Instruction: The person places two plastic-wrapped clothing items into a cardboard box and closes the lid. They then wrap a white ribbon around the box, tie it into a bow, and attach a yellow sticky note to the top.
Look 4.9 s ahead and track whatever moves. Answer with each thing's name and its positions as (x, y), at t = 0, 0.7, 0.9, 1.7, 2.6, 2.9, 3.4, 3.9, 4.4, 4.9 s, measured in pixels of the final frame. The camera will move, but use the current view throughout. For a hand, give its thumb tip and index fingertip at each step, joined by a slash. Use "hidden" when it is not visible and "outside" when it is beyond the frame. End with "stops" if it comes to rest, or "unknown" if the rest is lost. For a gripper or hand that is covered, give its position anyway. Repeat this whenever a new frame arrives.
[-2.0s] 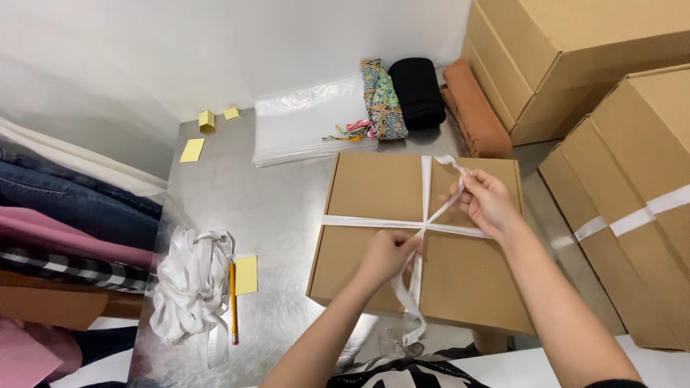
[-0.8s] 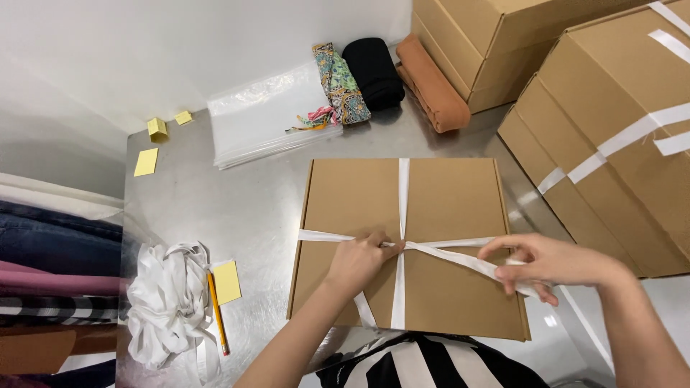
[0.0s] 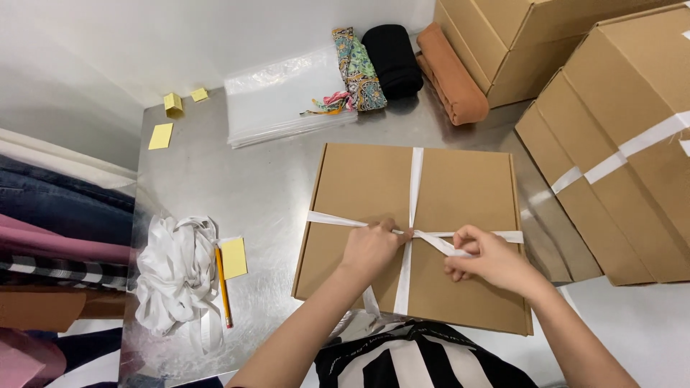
flat cardboard box: (414, 232) (415, 236) (416, 236) (418, 248) (401, 265) (400, 268) (392, 270) stops
white ribbon: (413, 234) (411, 235) (414, 235) (417, 249) (404, 261) (400, 266) (388, 270) (390, 265) stops
left hand: (391, 240)/(408, 241) (389, 236)/(386, 242) (378, 230)/(378, 240) (415, 229)/(418, 239) (407, 257)/(410, 262) (400, 267)/(410, 267) (405, 281)/(412, 269) (407, 274)/(410, 261) (406, 271)/(410, 259) (402, 270)/(404, 258)
right hand: (444, 264)/(452, 251) (463, 257)/(455, 262) (474, 251)/(459, 258) (437, 229)/(435, 248) (414, 262)/(408, 264) (408, 271)/(397, 264) (404, 272)/(389, 265) (405, 272)/(391, 264) (401, 274)/(390, 261) (402, 274)/(409, 257)

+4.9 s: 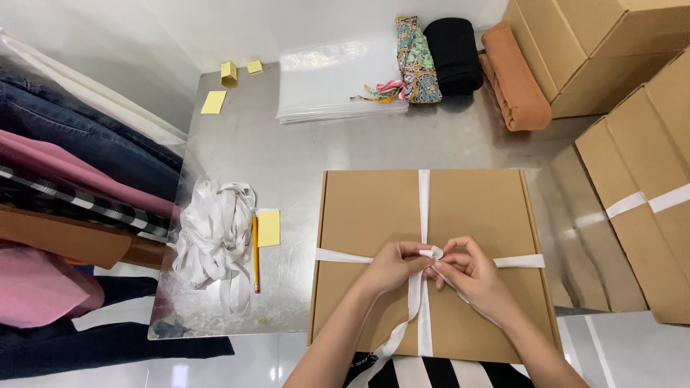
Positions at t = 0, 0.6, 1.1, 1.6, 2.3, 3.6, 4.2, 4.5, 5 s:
white ribbon: (430, 255) (430, 256) (438, 254) (438, 256) (448, 270) (443, 261) (442, 264) (432, 255) (432, 252)
left hand: (437, 263)/(440, 251) (457, 265)/(453, 256) (442, 253)/(448, 248) (441, 259)/(428, 241) (453, 277)/(458, 274) (440, 257)/(444, 259) (439, 268)/(446, 263) (395, 255)/(397, 254) (426, 278)/(426, 275)
right hand: (436, 266)/(446, 251) (434, 267)/(439, 246) (447, 268)/(452, 248) (447, 265)/(448, 251) (458, 262)/(457, 244) (445, 260)/(439, 255) (445, 265)/(443, 260) (482, 257)/(481, 259) (462, 216)/(460, 220)

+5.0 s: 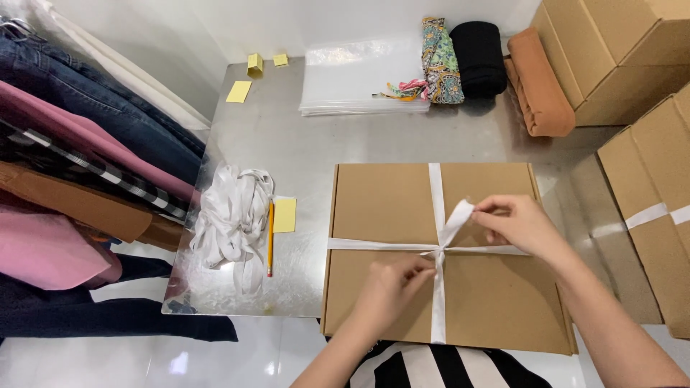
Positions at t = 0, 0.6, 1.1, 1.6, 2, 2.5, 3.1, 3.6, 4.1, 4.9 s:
white ribbon: (441, 249) (442, 246) (436, 251) (438, 253) (441, 249) (440, 251) (442, 231) stops
yellow pencil: (271, 237) (271, 237) (271, 237) (271, 237) (271, 237) (271, 237) (278, 228) (320, 221) (396, 197) (433, 184)
left hand: (433, 274)/(433, 271) (443, 251)/(449, 245) (404, 259)/(403, 257) (417, 281)/(411, 282) (405, 270)/(396, 271) (370, 237)/(369, 239) (270, 241)/(271, 240) (335, 222)/(326, 225) (301, 216)/(306, 211) (297, 229)/(277, 223)
right hand: (473, 217)/(470, 221) (435, 207)/(426, 205) (457, 249)/(456, 246) (427, 241)/(435, 245) (452, 226)/(452, 229) (458, 260)/(471, 275) (375, 260)/(368, 260) (352, 249)/(346, 227) (394, 216)/(381, 205) (426, 202)/(427, 176)

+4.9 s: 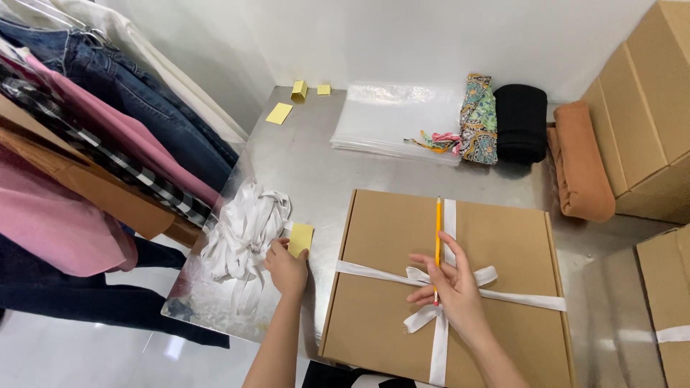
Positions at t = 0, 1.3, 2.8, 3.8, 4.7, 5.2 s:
yellow pencil: (438, 250) (419, 254) (452, 243) (450, 249) (444, 251) (441, 249)
yellow sticky note: (300, 239) (374, 239) (408, 268) (405, 265) (394, 234) (391, 239)
left hand: (304, 253)/(286, 244) (393, 263)/(366, 206) (405, 293)/(408, 277) (399, 273)/(397, 280) (388, 261)/(388, 239) (391, 264)/(389, 255)
right hand: (430, 262)/(438, 234) (394, 258)/(395, 243) (420, 249)/(424, 249) (422, 249)/(423, 241) (412, 258)/(412, 258) (409, 259)/(408, 259)

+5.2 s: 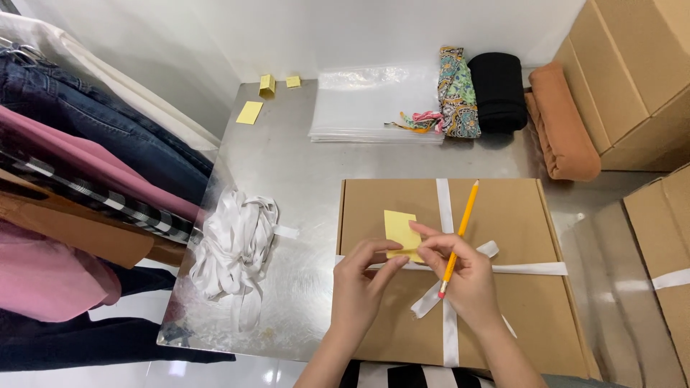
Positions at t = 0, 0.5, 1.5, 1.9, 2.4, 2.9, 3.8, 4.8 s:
yellow pencil: (459, 239) (445, 246) (462, 243) (459, 244) (435, 257) (439, 251) (536, 199) (527, 202)
yellow sticky note: (403, 236) (395, 257) (409, 271) (408, 273) (404, 271) (411, 261) (483, 215) (486, 218)
left hand: (404, 259)/(400, 251) (361, 236)/(371, 227) (404, 261)/(396, 238) (403, 262)/(394, 240) (397, 261)/(385, 243) (403, 254)/(396, 227) (485, 214)/(462, 175) (483, 214)/(455, 176)
right hand: (422, 252)/(420, 252) (419, 257)/(420, 270) (423, 251)/(425, 253) (422, 252)/(424, 256) (401, 266)/(423, 282) (415, 246)/(442, 273) (482, 203)/(503, 212) (476, 180)/(482, 179)

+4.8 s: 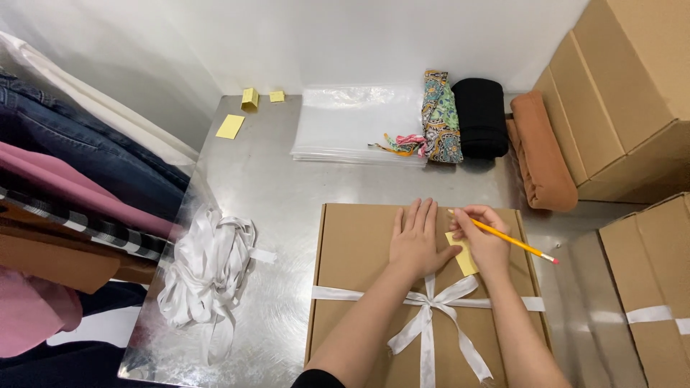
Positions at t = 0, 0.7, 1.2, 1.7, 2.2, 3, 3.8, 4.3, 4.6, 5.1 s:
yellow pencil: (505, 237) (502, 218) (504, 219) (504, 218) (505, 220) (512, 222) (518, 220) stops
right hand: (455, 212)/(461, 211) (463, 222)/(467, 233) (465, 220)/(470, 231) (467, 222)/(471, 234) (468, 223)/(472, 233) (474, 222)/(475, 234) stops

